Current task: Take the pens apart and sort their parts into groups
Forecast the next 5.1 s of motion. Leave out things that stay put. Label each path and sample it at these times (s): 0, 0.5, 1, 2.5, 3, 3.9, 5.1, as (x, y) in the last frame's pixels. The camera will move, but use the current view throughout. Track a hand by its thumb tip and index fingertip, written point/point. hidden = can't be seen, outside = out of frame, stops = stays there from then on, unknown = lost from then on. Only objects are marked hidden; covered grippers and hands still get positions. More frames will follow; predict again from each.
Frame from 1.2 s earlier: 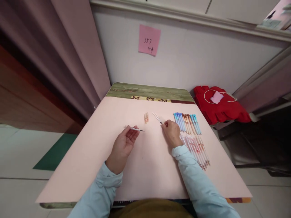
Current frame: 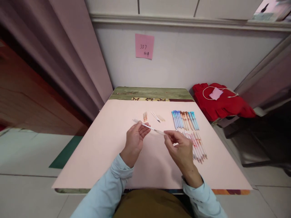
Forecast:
translucent pen with clip top: (138, 122) (144, 124) (145, 128) (149, 129) (169, 139) hidden hidden
translucent pen barrel: (161, 133) (156, 132) (152, 132) (153, 135) (172, 145) hidden hidden
translucent pen with peach top: (144, 117) (144, 117) (144, 117) (144, 117) (144, 117) (143, 115) (136, 120)
white pen refill: (155, 117) (155, 117) (155, 117) (155, 117) (155, 117) (154, 116) (150, 128)
left hand: (141, 122)/(143, 123) (146, 123)/(147, 125) (144, 124)/(145, 126) (151, 126)/(150, 129) (173, 137)/(169, 140) (145, 118)/(142, 117) (139, 120)/(138, 121)
right hand: (168, 136)/(165, 134) (161, 135)/(161, 133) (156, 133)/(158, 132) (155, 135)/(154, 144) (173, 146)/(174, 150) (159, 119)/(160, 121) (158, 133)/(157, 136)

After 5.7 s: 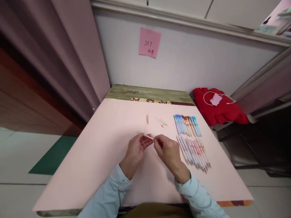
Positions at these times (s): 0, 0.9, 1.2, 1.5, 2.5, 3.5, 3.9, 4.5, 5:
translucent pen with peach top: (140, 133) (131, 117) (127, 117) (129, 117) (139, 120) (142, 123) (141, 123) (142, 124) (143, 124)
white pen refill: (149, 137) (138, 121) (137, 120) (138, 120) (142, 122) hidden hidden hidden hidden
translucent pen barrel: (163, 122) (163, 122) (152, 125) (153, 126) (151, 127) (148, 128) stops
left hand: (146, 133)/(146, 135) (133, 119)/(134, 118) (131, 118)/(132, 119) (132, 118)/(132, 119) (139, 120)/(141, 121) stops
right hand: (156, 140)/(155, 141) (165, 121)/(167, 122) (153, 125)/(153, 124) (153, 126)/(153, 124) (150, 127)/(150, 125) (149, 127)/(149, 130) (149, 128)/(149, 132) (145, 129)/(148, 127) (147, 128)/(148, 128)

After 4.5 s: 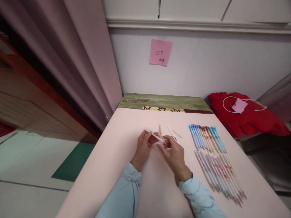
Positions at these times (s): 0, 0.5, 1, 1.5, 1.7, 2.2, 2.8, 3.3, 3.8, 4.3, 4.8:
translucent pen with peach top: (156, 136) (157, 137) (156, 138) (156, 140) (155, 140) (182, 152) (199, 161) hidden hidden hidden hidden
translucent pen barrel: (162, 141) (162, 141) (159, 142) (159, 145) (158, 145) (186, 159) hidden hidden hidden hidden hidden
translucent pen with pink top: (160, 130) (160, 130) (160, 130) (160, 130) (160, 130) (160, 130) (161, 125) (147, 122) (142, 125) (145, 126) (148, 128)
white pen refill: (171, 133) (171, 133) (171, 133) (171, 133) (171, 133) (171, 133) (171, 133) (171, 133) (170, 131) (162, 133) (161, 135)
left hand: (152, 132)/(152, 134) (153, 132)/(154, 133) (156, 134)/(157, 136) (157, 137)/(157, 139) (156, 138)/(158, 141) (168, 138)/(166, 144) (165, 128)/(162, 128) (149, 123)/(150, 123) (144, 126)/(142, 125) (146, 126)/(146, 125) (153, 128)/(154, 130)
right hand: (160, 143)/(163, 139) (161, 142)/(163, 141) (160, 142)/(158, 148) (157, 146)/(161, 149) (158, 147)/(159, 152) (189, 165)/(191, 167) (204, 165)/(210, 168) (178, 131)/(178, 133) (174, 134)/(176, 137) (170, 140)/(171, 142) (169, 141)/(170, 143)

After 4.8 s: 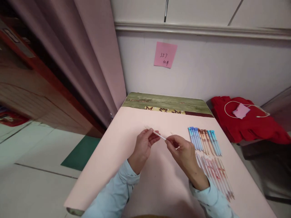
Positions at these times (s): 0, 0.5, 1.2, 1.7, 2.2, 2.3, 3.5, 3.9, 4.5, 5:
translucent pen with pink top: (149, 128) (147, 129) (142, 125) (147, 125) (149, 125) (149, 125) (163, 134) (165, 137) (171, 154) (185, 173)
white pen refill: (160, 136) (149, 130) (152, 129) (158, 131) (159, 131) (159, 131) hidden hidden hidden hidden
translucent pen barrel: (173, 134) (175, 133) (170, 138) (173, 140) (174, 140) (172, 140) (172, 141) (173, 144) (177, 162) (189, 180)
left hand: (153, 129)/(154, 131) (146, 130)/(145, 128) (146, 124)/(148, 126) (153, 125)/(154, 127) (154, 124)/(154, 126) (155, 125)/(155, 127) (162, 129)/(161, 133) (165, 132)/(163, 135) (172, 148)/(170, 150) (190, 169)/(186, 170)
right hand: (167, 142)/(167, 144) (177, 134)/(178, 135) (171, 140)/(171, 138) (173, 142)/(173, 140) (175, 141)/(174, 141) (174, 141)/(173, 141) (171, 144)/(174, 140) (171, 147)/(174, 143) (182, 161)/(177, 170) (193, 185)/(190, 191)

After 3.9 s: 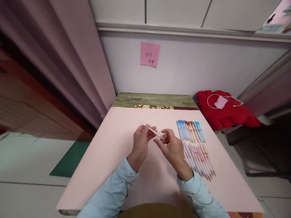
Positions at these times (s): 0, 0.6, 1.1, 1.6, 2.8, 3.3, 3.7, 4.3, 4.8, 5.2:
translucent pen with pink top: (152, 130) (158, 145) (172, 160) (187, 159) hidden hidden hidden hidden hidden hidden
translucent pen barrel: (160, 136) (164, 153) (177, 168) hidden hidden hidden hidden hidden hidden hidden
bunch of pale pens: (199, 159) (199, 159) (199, 159) (199, 159) (199, 158) (202, 158) (204, 162) (206, 164) (208, 165) (208, 165)
left hand: (151, 125)/(150, 128) (157, 138)/(156, 141) (175, 156)/(172, 157) (184, 149)/(179, 146) (193, 159)/(189, 152) (196, 157)/(190, 151) (202, 162)/(200, 161) (201, 163)/(196, 159) (179, 134)/(179, 130) (181, 129)/(180, 125)
right hand: (157, 138)/(161, 135) (167, 149)/(164, 158) (177, 168)/(176, 175) (208, 166)/(210, 170) (207, 157)/(213, 157) (211, 156)/(214, 159) (206, 159)/(211, 163) (216, 160)/(215, 162) (225, 163)/(222, 165) (222, 161)/(219, 162)

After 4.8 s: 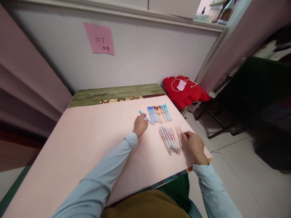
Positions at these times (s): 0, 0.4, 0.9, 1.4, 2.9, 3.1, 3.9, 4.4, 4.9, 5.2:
left hand: (146, 121)/(146, 117) (149, 116)/(148, 112) (150, 119)/(149, 117) (167, 139)/(164, 138) (114, 129)/(102, 101) (112, 129)/(100, 101) (114, 127)/(105, 101) (155, 142)/(154, 142) (172, 138)/(169, 138) (173, 141)/(172, 139)
right hand: (184, 134)/(183, 137) (182, 133)/(181, 135) (181, 133)/(180, 136) (178, 135)/(179, 137) (133, 121)/(125, 98) (133, 120)/(126, 97) (134, 120)/(129, 97) (182, 133)/(183, 136) (170, 138)/(176, 145) (170, 140)/(173, 147)

